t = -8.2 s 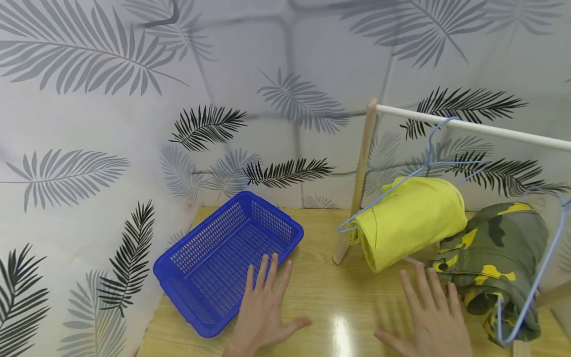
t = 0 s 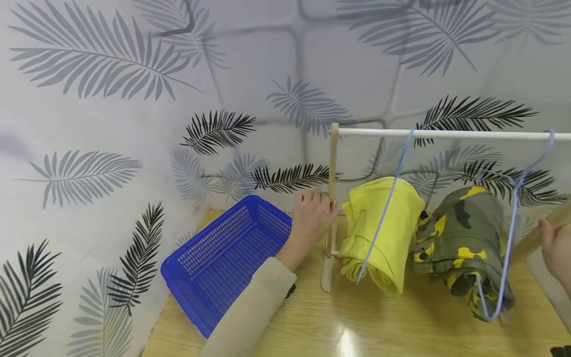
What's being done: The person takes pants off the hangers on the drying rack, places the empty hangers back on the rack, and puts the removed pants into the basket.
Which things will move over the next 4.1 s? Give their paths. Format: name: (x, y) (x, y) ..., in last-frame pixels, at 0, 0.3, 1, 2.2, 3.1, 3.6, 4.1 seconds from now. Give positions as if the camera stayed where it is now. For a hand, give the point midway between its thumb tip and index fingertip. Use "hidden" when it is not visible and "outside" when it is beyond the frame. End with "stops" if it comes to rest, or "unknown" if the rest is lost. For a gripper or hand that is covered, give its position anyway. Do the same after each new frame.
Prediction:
right hand: (529, 217) (526, 219) (520, 213) (520, 211) (525, 205) unknown

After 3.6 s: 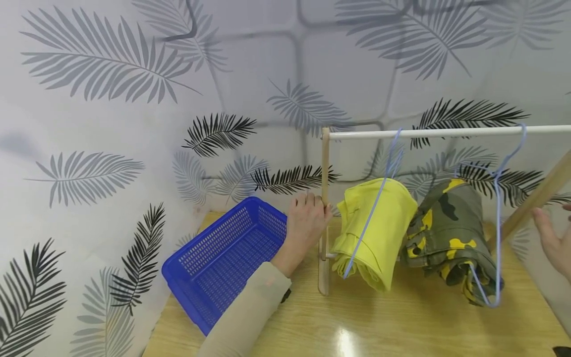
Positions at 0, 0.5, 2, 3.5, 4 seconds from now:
light blue wire hanger: (380, 191) (380, 191) (380, 191) (389, 193) (394, 194)

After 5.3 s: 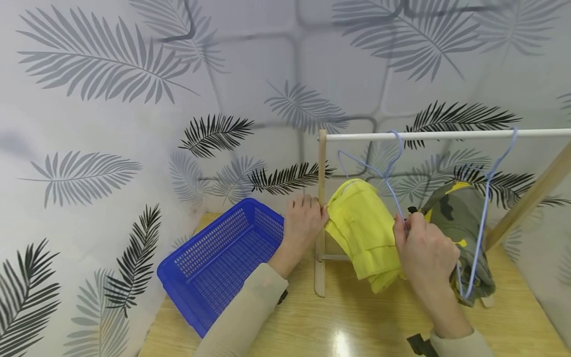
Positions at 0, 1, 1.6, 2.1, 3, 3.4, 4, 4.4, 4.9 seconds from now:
light blue wire hanger: (391, 193) (394, 190) (402, 189) (411, 197) (405, 224) (406, 228) (407, 229) (409, 229) (402, 229)
left hand: (317, 205) (318, 205) (317, 205) (318, 205) (318, 206) (319, 207) (317, 227) (320, 237) (325, 247)
right hand: (400, 219) (407, 213) (418, 215) (428, 229) (423, 258) (423, 262) (423, 266) (423, 266) (417, 265)

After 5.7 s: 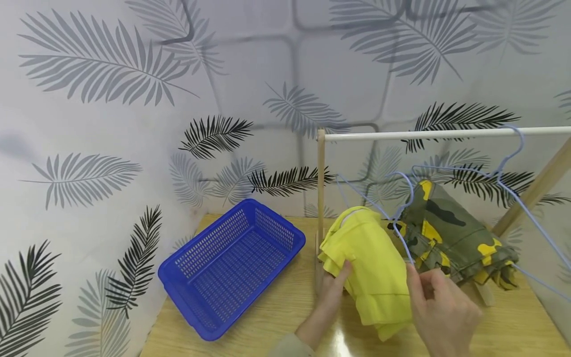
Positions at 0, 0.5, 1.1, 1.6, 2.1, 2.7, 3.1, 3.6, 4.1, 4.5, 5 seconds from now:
light blue wire hanger: (393, 232) (393, 233) (398, 234) (400, 234) (400, 234) (397, 236) (398, 235) (400, 235) (407, 237) (413, 238) (418, 239)
left hand: (344, 250) (345, 246) (347, 245) (348, 243) (348, 239) (348, 235) (344, 232) (340, 230) (341, 230) (342, 228) (337, 231)
right hand: (406, 270) (406, 270) (409, 270) (413, 271) (408, 268) (410, 274) (411, 272) (414, 273) (420, 274) (425, 272) (431, 275)

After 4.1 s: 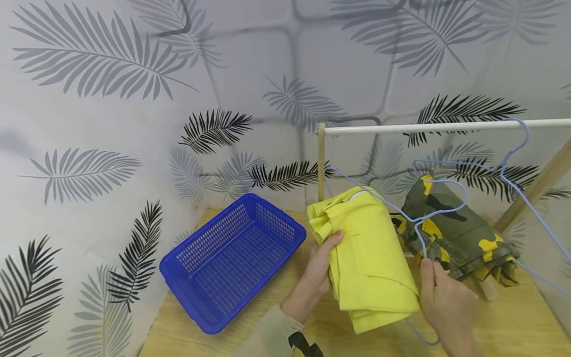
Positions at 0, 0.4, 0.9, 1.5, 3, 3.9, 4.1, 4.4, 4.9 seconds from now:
yellow pants: (367, 258) (367, 258) (367, 258) (355, 271) (273, 269) (248, 232) (244, 226) (240, 218) (238, 215)
light blue wire hanger: (408, 232) (415, 233) (420, 235) (431, 234) (420, 235) stops
left hand: (342, 225) (343, 223) (338, 226) (333, 234) (261, 233) (235, 202) (232, 197) (229, 193) (226, 189)
right hand: (420, 269) (426, 267) (432, 270) (440, 267) (436, 271) stops

